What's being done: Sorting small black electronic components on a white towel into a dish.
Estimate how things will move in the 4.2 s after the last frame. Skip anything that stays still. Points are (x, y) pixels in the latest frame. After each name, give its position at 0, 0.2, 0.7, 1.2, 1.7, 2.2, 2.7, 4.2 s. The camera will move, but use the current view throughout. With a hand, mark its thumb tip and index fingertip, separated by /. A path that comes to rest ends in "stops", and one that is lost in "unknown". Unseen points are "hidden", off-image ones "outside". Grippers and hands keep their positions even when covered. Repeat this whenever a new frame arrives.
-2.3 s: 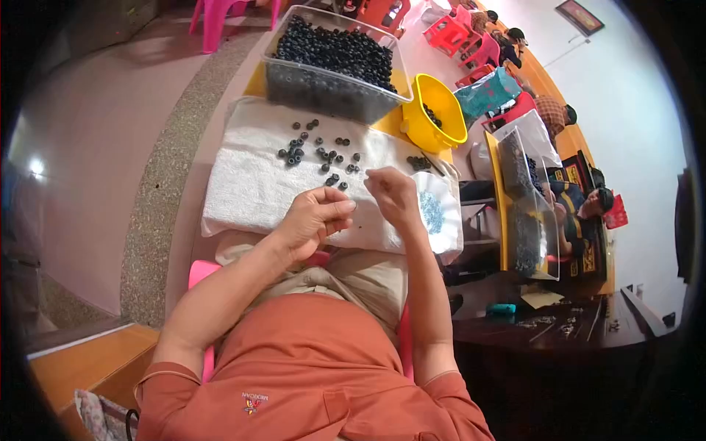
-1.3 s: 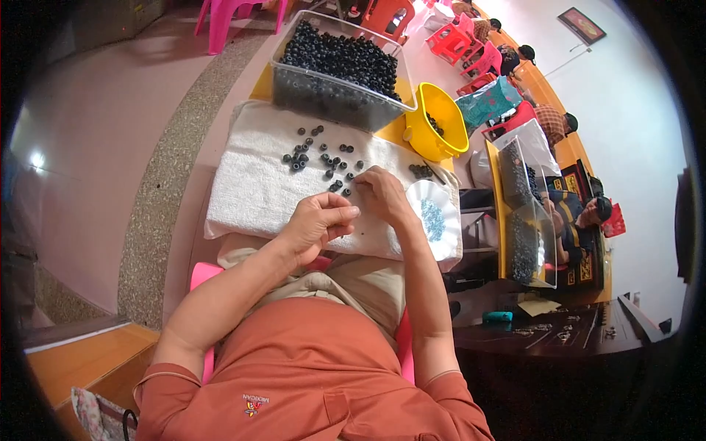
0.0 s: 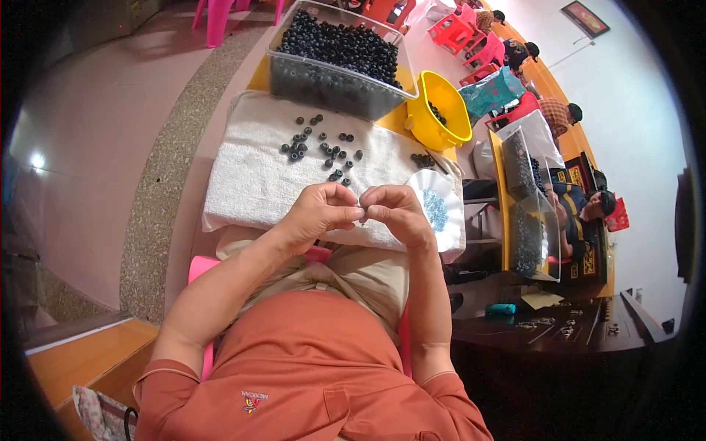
black round bead component: (363, 213) (363, 214) (362, 217) (357, 202) hidden hidden hidden (358, 176)
left hand: (359, 211)/(355, 204) (359, 215)/(356, 206) (360, 223)/(357, 212) (354, 206)/(348, 200) (348, 201)/(341, 194) (350, 205)/(346, 199) (352, 198)/(349, 196) (343, 190)/(340, 190)
right hand: (372, 211)/(368, 206) (370, 216)/(366, 210) (370, 224)/(366, 222) (362, 207)/(359, 199) (352, 208)/(363, 185) (354, 211)/(361, 195) (356, 205)/(365, 189) (363, 184)/(358, 173)

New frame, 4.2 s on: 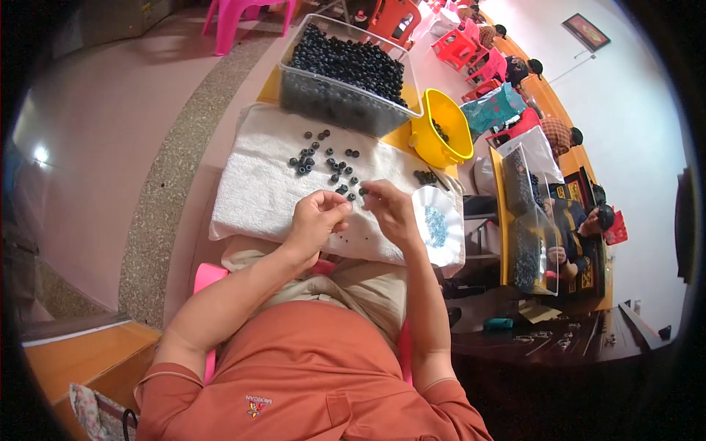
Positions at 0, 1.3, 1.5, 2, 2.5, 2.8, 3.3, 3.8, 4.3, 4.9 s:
black round bead component: (363, 192) (358, 218) (360, 221) (365, 225) hidden hidden hidden hidden hidden (371, 203)
left hand: (349, 205)/(346, 205) (357, 212)/(353, 211) (358, 214)/(354, 213) (349, 200)/(346, 201) (349, 202)/(351, 199) (352, 206)/(353, 204) (353, 212)/(351, 205) (347, 209)/(348, 205) (352, 211)/(353, 208) (358, 222)/(356, 217)
right hand: (368, 200)/(363, 188) (362, 221)/(360, 215) (363, 221)/(363, 216) (368, 218)/(368, 216) (367, 213)/(370, 202) (353, 219)/(357, 203) (359, 223)/(361, 202) (356, 224)/(358, 205) (360, 233)/(358, 210) (434, 226)/(432, 219)

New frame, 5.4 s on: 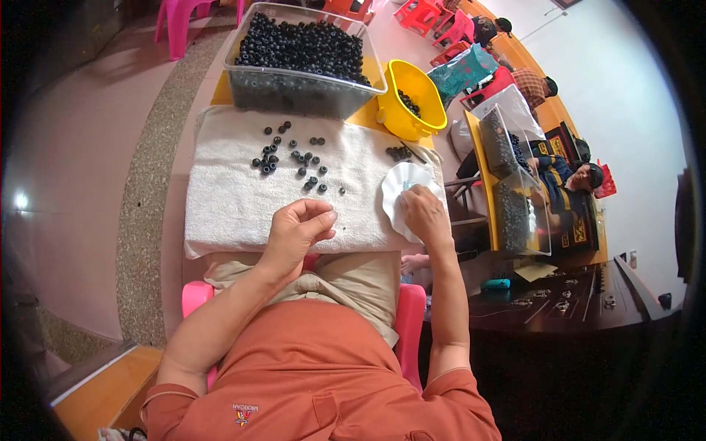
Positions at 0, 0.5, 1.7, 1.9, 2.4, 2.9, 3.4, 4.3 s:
tiny light blue part: hidden hidden hidden hidden (408, 194) (408, 196) (408, 195) (357, 231)
right hand: (408, 202)/(407, 200) (401, 202)/(402, 201) (404, 203)/(405, 199) (407, 200)/(409, 196) (411, 198)/(411, 193) (411, 201)/(410, 195) (410, 201)/(409, 195) (363, 241)/(364, 233)

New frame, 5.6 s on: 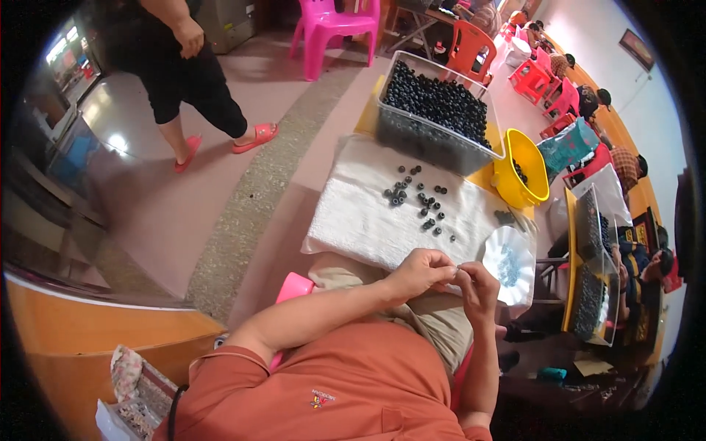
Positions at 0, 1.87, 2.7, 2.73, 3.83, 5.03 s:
right hand: (460, 273)/(460, 273) (455, 270)/(456, 262) (471, 264)/(471, 257) (477, 262)/(477, 255) (458, 280)/(456, 276) (457, 274)/(451, 268)

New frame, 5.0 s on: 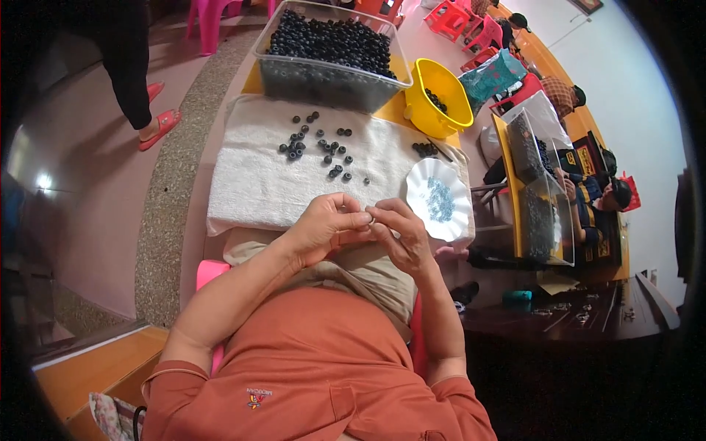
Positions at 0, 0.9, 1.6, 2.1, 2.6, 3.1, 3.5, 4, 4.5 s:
black round bead component: (366, 181) hidden hidden hidden hidden (368, 187) (368, 200) (367, 210) (367, 212)
left hand: (367, 216)/(363, 213) (357, 202)/(356, 198) (356, 199)/(355, 197) (355, 199)/(354, 197) (354, 197)/(352, 196) (354, 197)/(353, 195) (360, 203)/(359, 199) (364, 215)/(362, 208) (364, 218)/(358, 211)
right hand: (379, 221)/(370, 215) (370, 187)/(365, 184) (368, 190)/(366, 186) (367, 188)/(367, 184) (368, 193)/(361, 185) (373, 190)/(369, 184) (376, 195)/(370, 190) (376, 210)/(373, 205) (374, 213)/(368, 210)

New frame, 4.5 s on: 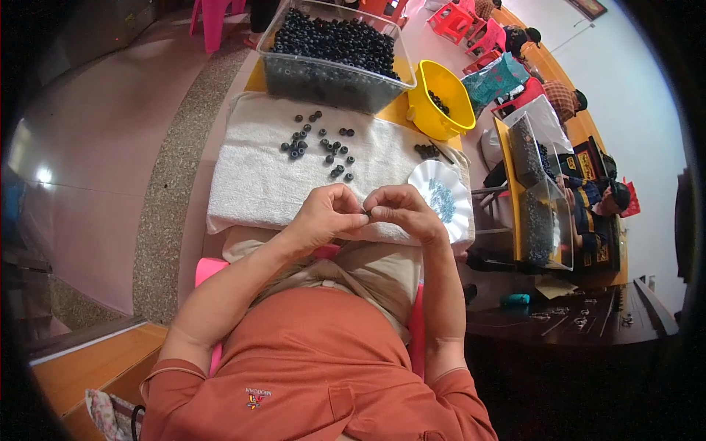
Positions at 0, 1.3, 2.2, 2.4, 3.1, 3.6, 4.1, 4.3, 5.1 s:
black round bead component: (367, 213) (362, 207) (415, 148) (469, 108) hidden hidden hidden hidden hidden
black round bead component: (350, 132) (350, 132) (350, 132) (350, 132) (351, 133) (357, 191) (360, 199) (365, 202) hidden
left hand: (364, 219)/(358, 211) (359, 209)/(347, 205) (359, 204)/(353, 201) (360, 203)/(354, 201) (348, 194)/(345, 193) (350, 186)/(348, 185) (354, 195)/(356, 190) (357, 203)/(360, 194) (356, 209)/(354, 197)
right hand: (374, 214)/(368, 211) (360, 213)/(363, 190) (416, 159)/(420, 145) (462, 113)/(472, 99) (356, 142)/(355, 131) (357, 200)/(355, 187) (363, 205)/(359, 193) (366, 203)/(360, 193) (360, 221)/(354, 202)

